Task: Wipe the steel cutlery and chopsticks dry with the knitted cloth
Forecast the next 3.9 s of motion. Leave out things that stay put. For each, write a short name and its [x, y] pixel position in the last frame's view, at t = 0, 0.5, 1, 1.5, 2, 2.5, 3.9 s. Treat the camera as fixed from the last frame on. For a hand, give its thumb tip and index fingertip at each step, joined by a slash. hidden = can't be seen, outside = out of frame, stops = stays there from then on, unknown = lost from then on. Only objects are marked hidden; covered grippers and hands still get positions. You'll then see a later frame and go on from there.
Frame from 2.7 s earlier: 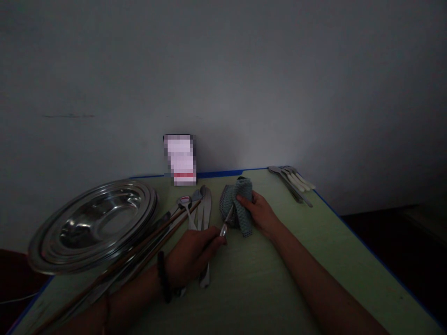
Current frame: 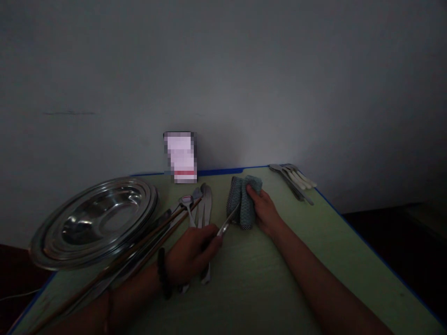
left hand: [222, 238]/[216, 251] [214, 227]/[215, 237] [219, 231]/[216, 242] [223, 240]/[216, 250] [222, 240]/[213, 251] [219, 234]/[215, 243] [216, 221]/[224, 212]
right hand: [247, 185]/[244, 186] [241, 196]/[240, 190] [250, 182]/[243, 192] [247, 183]/[240, 192] [244, 186]/[238, 193] [241, 193]/[238, 192] [246, 200]/[246, 189]

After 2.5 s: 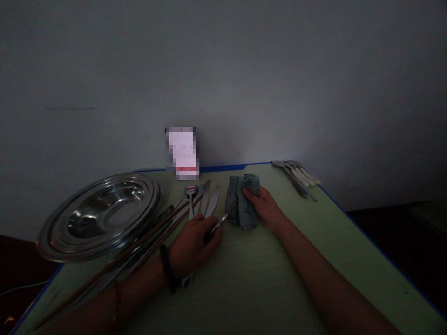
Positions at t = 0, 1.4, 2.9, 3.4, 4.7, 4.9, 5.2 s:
square-headed steel spoon: [226, 217] [232, 206] [230, 210] stops
left hand: [221, 229]/[217, 239] [218, 216]/[226, 208] [217, 225]/[224, 211] stops
right hand: [243, 189]/[240, 189] [248, 196]/[248, 186] [252, 181]/[248, 182] stops

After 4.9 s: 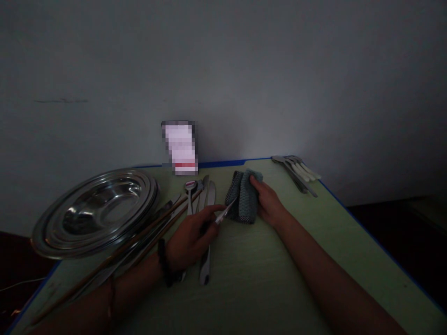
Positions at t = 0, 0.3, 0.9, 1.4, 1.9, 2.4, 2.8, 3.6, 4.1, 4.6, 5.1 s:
grey-green knitted cloth: [243, 196] [243, 196] [243, 197] [243, 197] [243, 197] [243, 198] [242, 209] [241, 204] [243, 211] [241, 209] [244, 196]
square-headed steel spoon: [228, 207] [228, 208] [228, 210] [228, 210] [229, 209] [229, 211] [223, 204] [228, 215] [226, 218] [227, 213] [221, 205]
left hand: [215, 224]/[226, 209] [215, 224]/[226, 209] [214, 226]/[227, 210] [215, 228]/[227, 210] [217, 224]/[227, 210] [216, 226]/[228, 211] [202, 206]/[210, 202] [226, 233]/[230, 240] [226, 234]/[217, 250] [224, 231]/[215, 247] [219, 221]/[213, 237]
right hand: [249, 177]/[245, 179] [249, 177]/[245, 180] [248, 177]/[244, 179] [249, 176]/[245, 179] [248, 176]/[245, 179] [245, 178]/[243, 179] [239, 197]/[236, 191] [239, 186]/[237, 188] [233, 209]/[231, 198] [236, 195]/[235, 195] [248, 176]/[244, 179]

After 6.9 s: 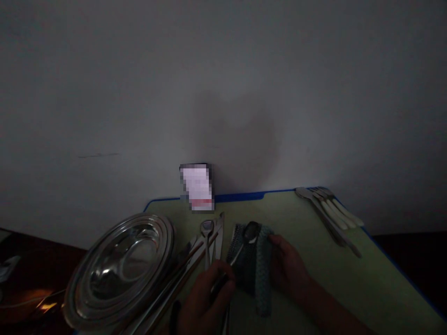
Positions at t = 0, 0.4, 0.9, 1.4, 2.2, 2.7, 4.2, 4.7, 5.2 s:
grey-green knitted cloth: [252, 262] [250, 258] [257, 247] [254, 243] [254, 243] [256, 240] [275, 247] [269, 245] [267, 241]
square-headed steel spoon: [236, 257] [238, 256] [243, 257] [235, 246] [228, 240] [229, 241] [228, 239] [231, 244] [240, 250]
left hand: [231, 280]/[233, 284] [236, 283]/[241, 284] [239, 281]/[245, 283] [227, 269]/[234, 270] [222, 262]/[226, 260] [225, 259]/[231, 261] [223, 260]/[228, 258] [226, 262]/[232, 261] [232, 269]/[238, 270]
right hand: [264, 235]/[259, 241] [259, 228]/[248, 232] [266, 221]/[253, 224] [263, 228]/[253, 219] [260, 224]/[259, 208] [268, 225]/[259, 212] [271, 214]/[266, 210] [278, 234]/[278, 212] [270, 222]/[266, 212]

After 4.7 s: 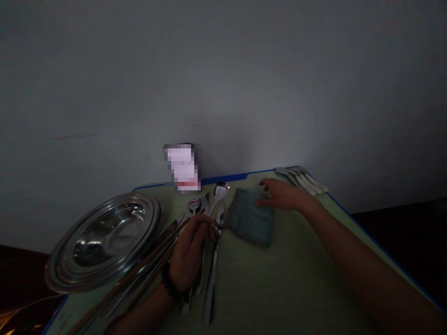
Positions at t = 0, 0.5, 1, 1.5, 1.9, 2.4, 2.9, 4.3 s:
grey-green knitted cloth: [251, 217] [246, 209] [229, 202] [234, 206] [236, 208] [235, 207] [242, 205] [240, 201]
square-headed steel spoon: [212, 209] [221, 215] [216, 218] [223, 224] [225, 226] [225, 224] [227, 221] [220, 218]
left hand: [208, 224]/[213, 224] [213, 230]/[219, 232] [213, 232]/[218, 236] [217, 241]/[226, 244] [218, 244]/[226, 248] [218, 245]/[226, 248] [216, 242]/[224, 244] [210, 236]/[217, 236]
right hand: [257, 205]/[258, 189] [247, 190]/[245, 185] [228, 201]/[230, 183] [227, 204]/[226, 204] [230, 206]/[225, 205] [232, 196]/[224, 204] [246, 182]/[225, 191] [249, 187]/[234, 187]

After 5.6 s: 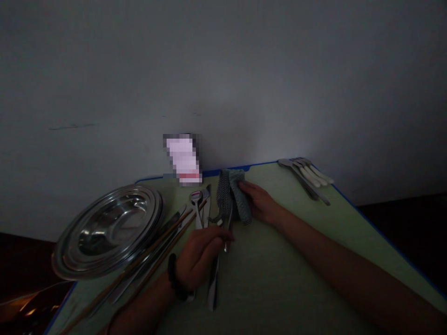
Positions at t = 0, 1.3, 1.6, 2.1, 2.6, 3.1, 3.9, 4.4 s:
grey-green knitted cloth: [234, 195] [234, 193] [235, 192] [232, 198] [239, 195] [237, 199] [238, 197] [239, 203]
square-headed steel spoon: [230, 221] [227, 219] [227, 218] [219, 213] [220, 202] [226, 216] stops
left hand: [220, 238]/[233, 242] [221, 238]/[219, 250] [222, 235]/[227, 242] [218, 226]/[220, 239] [214, 223]/[216, 238] [224, 231]/[225, 242] [225, 232]/[225, 242] [215, 227]/[216, 244]
right hand: [236, 184]/[233, 184] [238, 187]/[238, 181] [238, 185]/[239, 178] [234, 191]/[231, 183] [246, 180]/[237, 182] [236, 185]/[233, 185] [245, 179]/[235, 183] [235, 191]/[235, 191]

